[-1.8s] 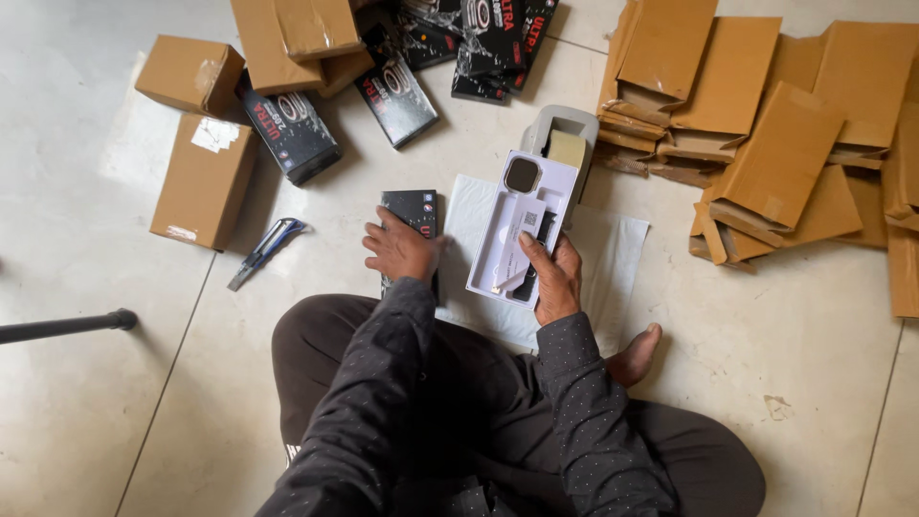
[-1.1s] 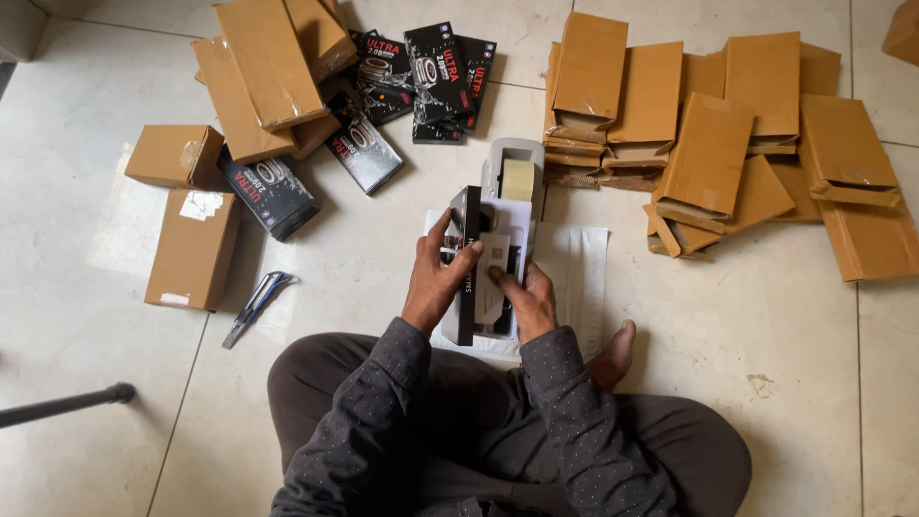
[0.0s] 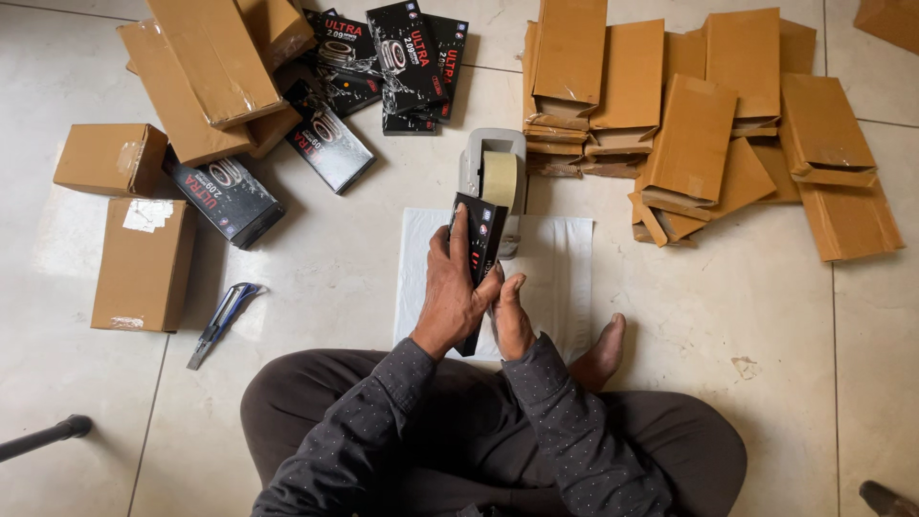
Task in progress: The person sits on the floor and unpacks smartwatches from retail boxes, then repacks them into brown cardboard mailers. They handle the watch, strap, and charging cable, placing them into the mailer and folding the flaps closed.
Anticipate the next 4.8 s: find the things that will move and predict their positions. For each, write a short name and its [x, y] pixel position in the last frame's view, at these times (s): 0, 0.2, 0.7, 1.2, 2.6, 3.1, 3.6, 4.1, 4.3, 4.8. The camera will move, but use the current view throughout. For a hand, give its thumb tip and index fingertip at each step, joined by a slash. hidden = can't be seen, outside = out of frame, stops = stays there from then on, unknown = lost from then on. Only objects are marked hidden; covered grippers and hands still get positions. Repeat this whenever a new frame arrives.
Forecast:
black ULTRA watch box lid: [472, 270] [483, 267] [492, 270] [500, 309] [512, 320] [512, 320] [512, 320] [512, 320] [501, 283] [507, 289]
brown cardboard mailer: [691, 142] [691, 142] [691, 142] [691, 142] [718, 122] [751, 255] [504, 423] [529, 375] [545, 456] [568, 486]
left hand: [502, 273]/[458, 206] [508, 287]/[479, 208] [454, 242]/[406, 216] [455, 266]/[432, 272] [504, 377]/[498, 361] [536, 365]/[537, 344] [522, 385]/[501, 351] [501, 411]/[523, 389] [486, 444]/[516, 422] [524, 464]/[547, 444]
right hand: [523, 279]/[476, 254] [535, 268]/[472, 253] [547, 270]/[537, 257] [543, 285]/[556, 287] [675, 212]/[667, 196] [798, 291]/[840, 335] [585, 405]/[600, 389] [582, 305]/[567, 290] [530, 274]/[545, 265] [513, 287]/[533, 265]

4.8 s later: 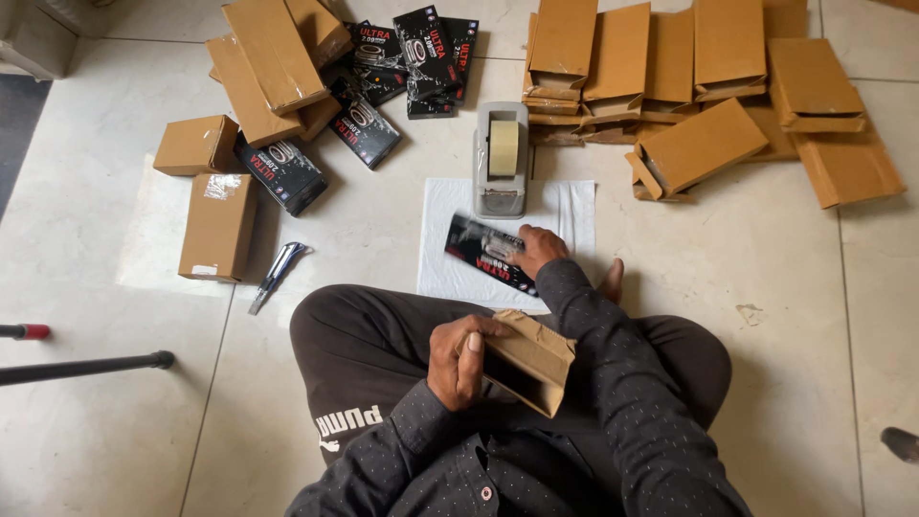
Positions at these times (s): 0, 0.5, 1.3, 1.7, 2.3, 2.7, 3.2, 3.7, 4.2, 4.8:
black ULTRA watch box lid: [495, 256] [666, 266] [503, 316] [525, 288] hidden hidden hidden hidden hidden hidden
brown cardboard mailer: [523, 365] [503, 349] [486, 352] [505, 326] [507, 313] [510, 316] [498, 324] [461, 298] [466, 278] [466, 279]
left hand: [478, 332]/[502, 328] [491, 280]/[508, 283] [460, 262]/[481, 269] [488, 267]/[499, 264] [498, 233]/[503, 224] [508, 249]/[511, 250] [512, 274]/[507, 249] [475, 252]/[469, 242] [477, 241]/[474, 223] [474, 240]/[472, 222]
right hand: [503, 256]/[521, 238] [620, 306]/[640, 273] [517, 341]/[553, 291] [541, 306]/[569, 263] [553, 260]/[547, 253] [554, 273]/[532, 266] [536, 255]/[526, 256] [509, 194]/[518, 199] [491, 174]/[497, 189] [489, 214]/[491, 227]

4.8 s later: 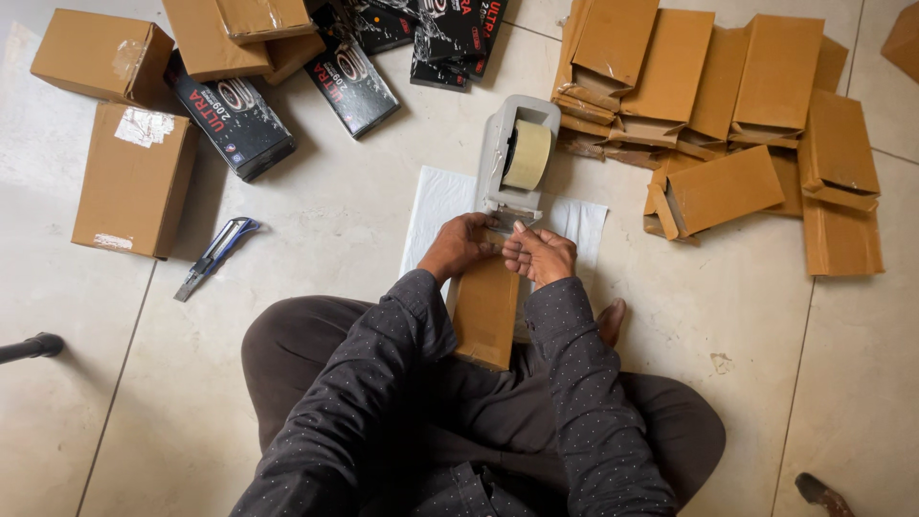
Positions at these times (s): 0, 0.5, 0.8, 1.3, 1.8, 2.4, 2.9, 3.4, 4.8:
brown cardboard mailer: [487, 302] [483, 315] [477, 341] [514, 300] [510, 306] [528, 317] [497, 298] [501, 291] [513, 294]
left hand: [494, 250]/[493, 227] [488, 261]/[470, 244] [483, 276]/[470, 248] [513, 297]/[511, 274] [504, 317]/[496, 296] [506, 337]/[534, 305] [489, 318]/[498, 278] [473, 270]/[456, 220] [466, 233]/[445, 232]
right hand: [518, 225]/[516, 239] [513, 216]/[510, 232] [510, 232]/[510, 244] [581, 300]/[576, 312] [527, 304]/[524, 316] [518, 315]/[533, 330] [524, 352]/[534, 332] [559, 325]/[625, 312] [561, 282]/[569, 270]

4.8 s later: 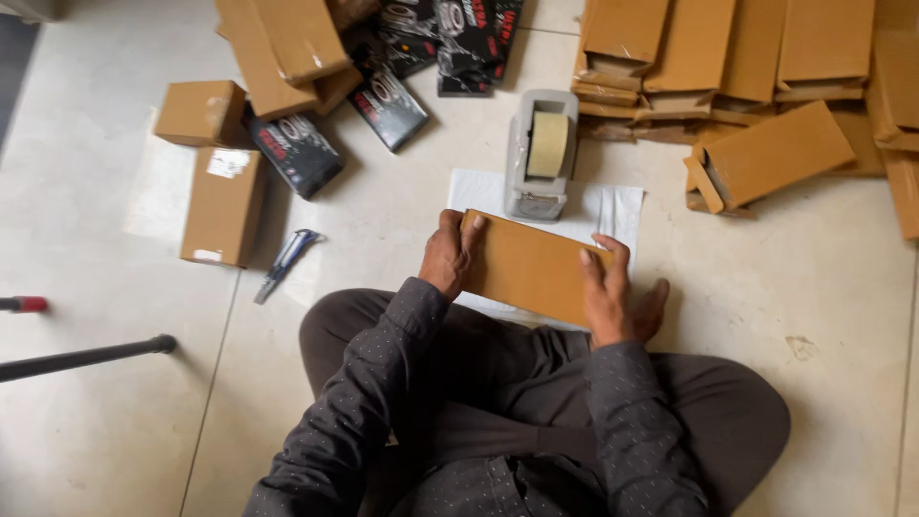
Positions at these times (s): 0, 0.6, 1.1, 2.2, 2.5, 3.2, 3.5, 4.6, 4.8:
brown cardboard mailer: [534, 270] [528, 244] [523, 248] [522, 250] [524, 252] [531, 249] [528, 249] [530, 252] [528, 259]
left hand: [480, 214]/[466, 216] [475, 249]/[464, 232] [483, 236]/[458, 248] [472, 212]/[460, 241] [481, 212]/[461, 226] [516, 220]/[492, 222] [514, 219]/[492, 221] [502, 302]/[500, 210] [485, 293]/[500, 219]
right hand: [582, 254]/[592, 242] [537, 233]/[598, 213] [573, 226]/[584, 221] [571, 231]/[583, 226] [559, 228]/[582, 230] [539, 229]/[571, 222] [538, 231]/[568, 215] [538, 299]/[562, 215] [547, 302]/[560, 228]

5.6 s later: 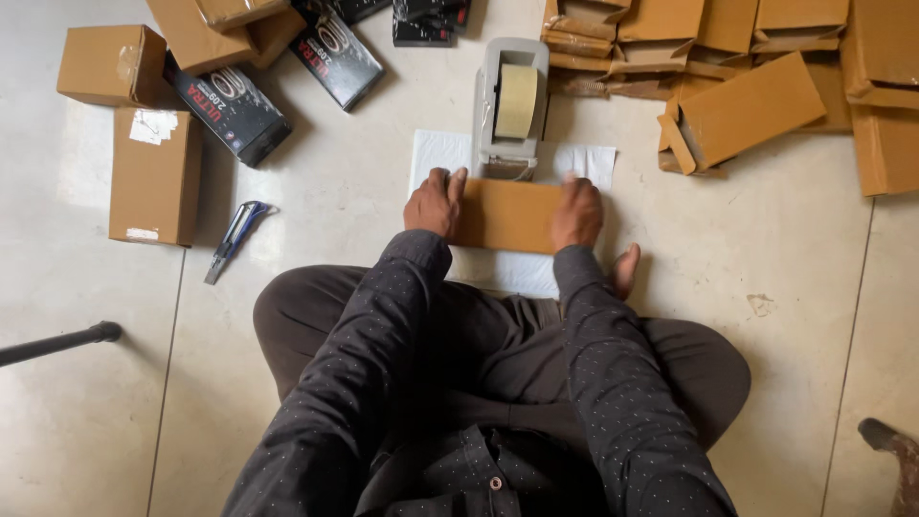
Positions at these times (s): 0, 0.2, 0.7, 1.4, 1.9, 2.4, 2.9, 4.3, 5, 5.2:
brown cardboard mailer: [511, 215] [503, 222] [502, 233] [504, 238] [511, 246] [500, 236] [495, 233] [506, 197] [501, 217] [500, 222]
left hand: [458, 180]/[447, 186] [444, 177]/[445, 190] [500, 213]/[464, 184] [480, 200]/[468, 204] [487, 227]/[458, 189] [487, 284]/[466, 207] [461, 278]/[466, 192] [462, 181]/[449, 203] [491, 204]/[440, 199] [479, 199]/[435, 177]
right hand: [568, 179]/[571, 191] [529, 198]/[567, 191] [510, 217]/[558, 198] [534, 204]/[547, 208] [550, 208]/[561, 211] [512, 217]/[547, 192] [507, 280]/[515, 198] [538, 194]/[584, 177] [504, 215]/[560, 186] [527, 213]/[560, 186]

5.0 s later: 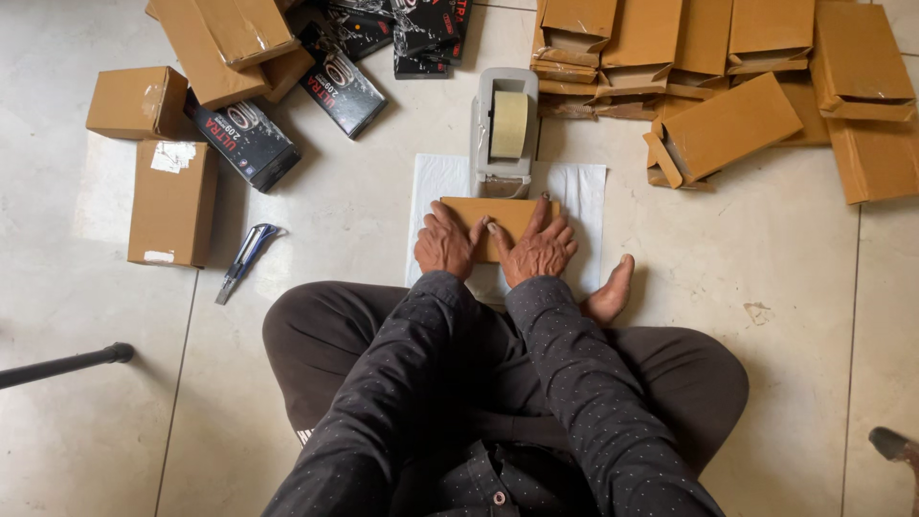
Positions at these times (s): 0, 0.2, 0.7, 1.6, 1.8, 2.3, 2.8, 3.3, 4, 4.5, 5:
left hand: [488, 218]/[440, 215] [477, 214]/[435, 196] [492, 230]/[450, 205] [482, 221]/[458, 209] [493, 227]/[452, 197] [500, 242]/[454, 200] [493, 226]/[446, 198] [492, 227]/[444, 199] [489, 226]/[441, 203] [478, 220]/[441, 197] [476, 220]/[445, 205]
right hand: [501, 228]/[554, 199] [523, 225]/[553, 199] [510, 228]/[556, 208] [518, 224]/[546, 204] [520, 227]/[548, 205] [515, 227]/[549, 199] [510, 228]/[542, 201] [513, 226]/[542, 200] [512, 227]/[540, 200] [516, 231]/[541, 203] [506, 229]/[540, 205]

